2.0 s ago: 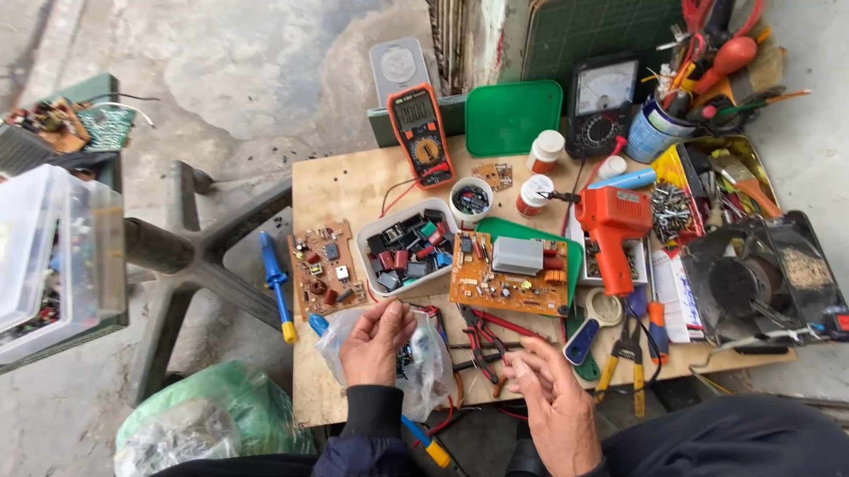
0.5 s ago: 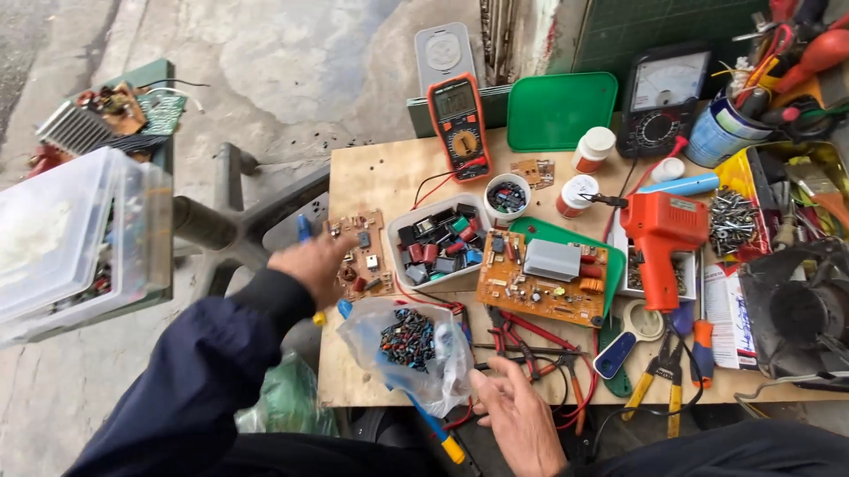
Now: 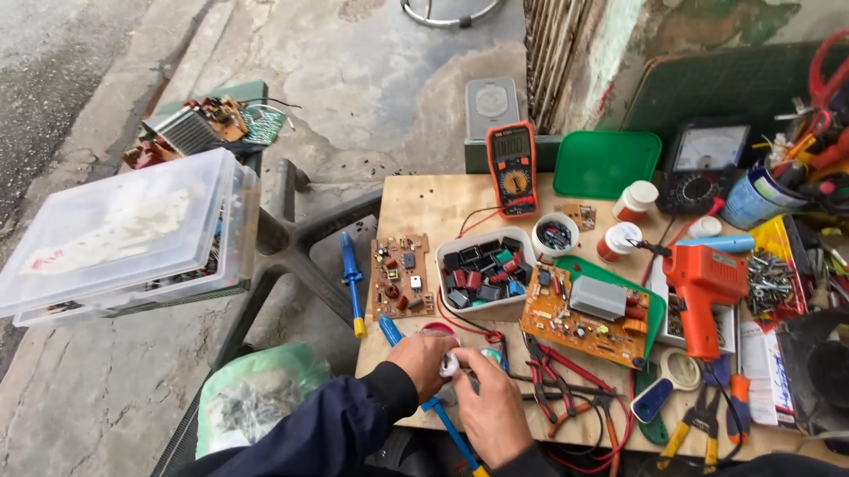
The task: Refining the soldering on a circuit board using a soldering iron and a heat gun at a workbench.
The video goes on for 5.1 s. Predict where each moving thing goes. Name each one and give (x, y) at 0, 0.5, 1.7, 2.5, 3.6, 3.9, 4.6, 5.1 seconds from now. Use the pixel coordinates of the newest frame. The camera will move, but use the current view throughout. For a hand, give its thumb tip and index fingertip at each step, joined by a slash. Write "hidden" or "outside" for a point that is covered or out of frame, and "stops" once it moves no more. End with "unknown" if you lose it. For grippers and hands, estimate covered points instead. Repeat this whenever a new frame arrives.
clear plastic bag of small components: (448, 363) (429, 230) (426, 198) stops
green and orange circuit board with heatsink: (585, 318) (585, 318) (597, 308) (624, 365) (598, 298) (588, 304) (586, 298) (587, 297)
left hand: (451, 368)/(451, 361) (421, 206)/(415, 210) (584, 315)/(596, 269) (589, 377)/(580, 331) (574, 342)/(584, 338) (556, 353)/(559, 347) stops
right hand: (457, 373)/(450, 359) (627, 292)/(622, 273) (720, 439)/(706, 412) (697, 372)/(620, 347) (619, 346)/(610, 319) (599, 358)/(592, 334) (601, 353)/(580, 327) (732, 347)/(765, 337)

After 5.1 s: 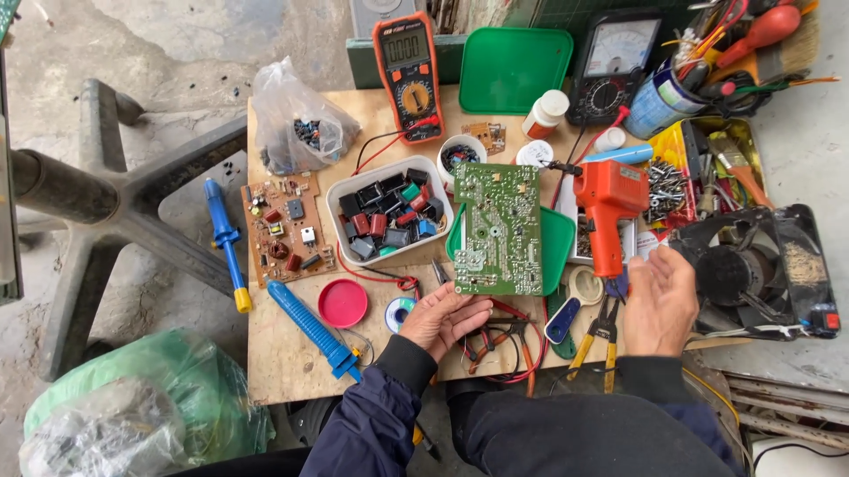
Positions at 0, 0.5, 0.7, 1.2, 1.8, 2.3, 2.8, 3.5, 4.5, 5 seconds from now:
green and orange circuit board with heatsink: (497, 228) (496, 231) (497, 223) (496, 224) (498, 221) (499, 221) (502, 212) stops
orange soldering gun: (612, 196) (614, 197) (615, 186) (738, 234) (674, 264) (661, 261) (657, 317) (588, 324) stops
left hand: (467, 293)/(469, 291) (464, 297)/(462, 292) (462, 286)/(456, 281) (463, 287)/(467, 277) (464, 285)/(469, 276) (466, 284)/(471, 274) (468, 276)/(462, 273) (465, 274)/(465, 269) stops
right hand: (634, 263)/(662, 250) (602, 226)/(594, 245) (618, 210)/(602, 222) (671, 258)/(650, 266) (630, 286)/(627, 301) (619, 285)/(621, 299) (601, 326)/(587, 335) (546, 345)/(565, 307) (545, 342)/(569, 307) (543, 343)/(560, 316)

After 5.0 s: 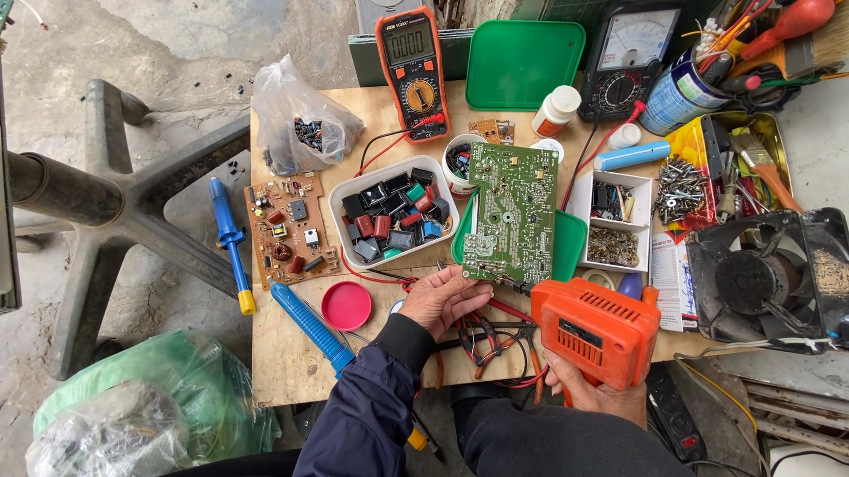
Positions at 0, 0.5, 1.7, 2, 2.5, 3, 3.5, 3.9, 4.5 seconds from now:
right hand: (551, 355)/(570, 327) (551, 354)/(560, 335) (550, 352)/(552, 346) (550, 351)/(551, 355) (549, 354)/(553, 347) (550, 353)/(554, 348) (547, 354)/(554, 339) stops

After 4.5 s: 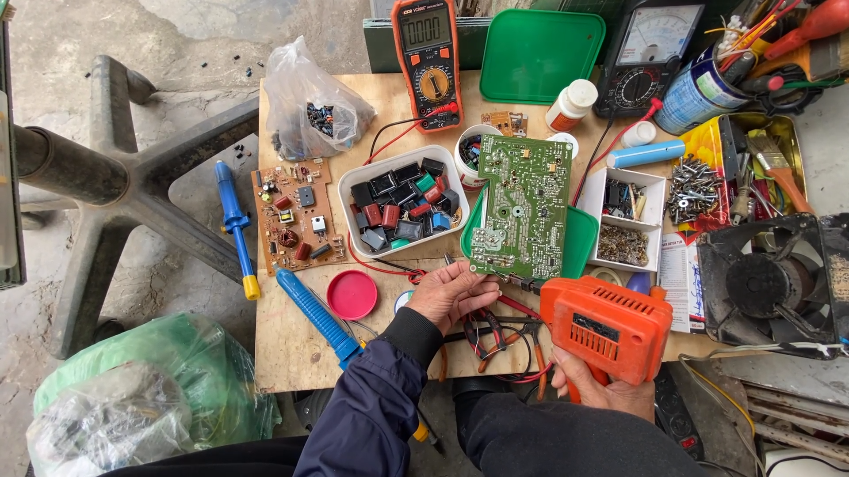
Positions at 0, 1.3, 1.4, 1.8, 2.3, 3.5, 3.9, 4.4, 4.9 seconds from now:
orange soldering gun: (605, 329) (608, 325) (609, 324) (605, 324) (608, 325) (609, 324) (609, 322) (606, 317) (679, 329)
left hand: (481, 275)/(485, 273) (478, 274)/(478, 274) (478, 274)/(476, 274) (476, 276)/(470, 271) (479, 273)/(475, 274) (478, 274)/(473, 271) (478, 274)/(473, 272) (479, 277)/(475, 272) (476, 271)/(468, 272)
right hand: (560, 354)/(567, 332) (564, 349)/(563, 341) (564, 347)/(563, 342) (563, 349)/(562, 339) (564, 349)/(563, 335) (566, 347)/(562, 341) (565, 348)/(564, 340) (566, 346)/(564, 344) (613, 335)/(607, 367)

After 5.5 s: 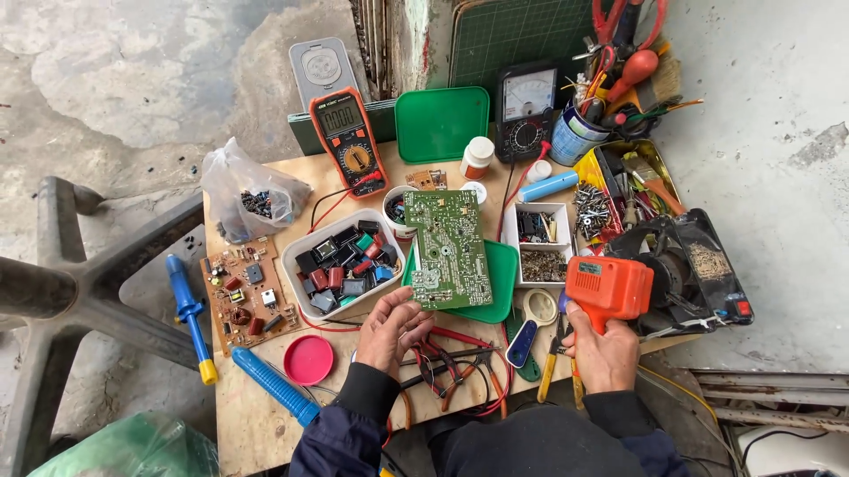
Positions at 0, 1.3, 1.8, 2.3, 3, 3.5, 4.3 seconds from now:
green and orange circuit board with heatsink: (447, 249) (457, 249) (438, 247) (325, 265) stops
orange soldering gun: (608, 290) (610, 341) (603, 344) (561, 339) (506, 323) (470, 308) (460, 302)
left hand: (414, 308)/(411, 293) (443, 268)/(428, 268) (417, 277)/(409, 271) (320, 302)/(316, 298) (358, 319)/(357, 314) (360, 319)/(366, 308) (361, 313)/(364, 313)
right hand: (572, 308)/(572, 327) (567, 353)/(564, 357) (569, 351)/(568, 353) (515, 358)/(518, 356) (472, 357)/(470, 334) (448, 342)/(446, 345) (440, 337)/(438, 337)

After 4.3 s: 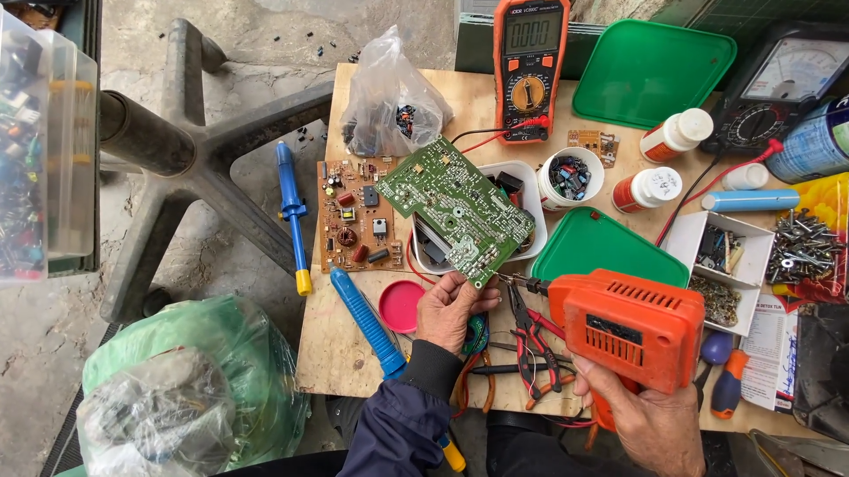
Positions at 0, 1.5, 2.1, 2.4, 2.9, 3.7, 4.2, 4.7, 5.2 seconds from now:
green and orange circuit board with heatsink: (455, 211) (455, 210) (454, 210) (456, 209) (473, 200) stops
orange soldering gun: (626, 329) (610, 322) (596, 338) (589, 344) (588, 336) (595, 324) (597, 318) stops
right hand: (587, 360)/(579, 355) (573, 353)/(574, 365) (572, 377)/(589, 348) (578, 384)/(584, 366) (570, 378)/(583, 355) (568, 363)/(583, 344) (569, 356)/(582, 331) (569, 354)/(580, 339) (568, 353)/(578, 348)

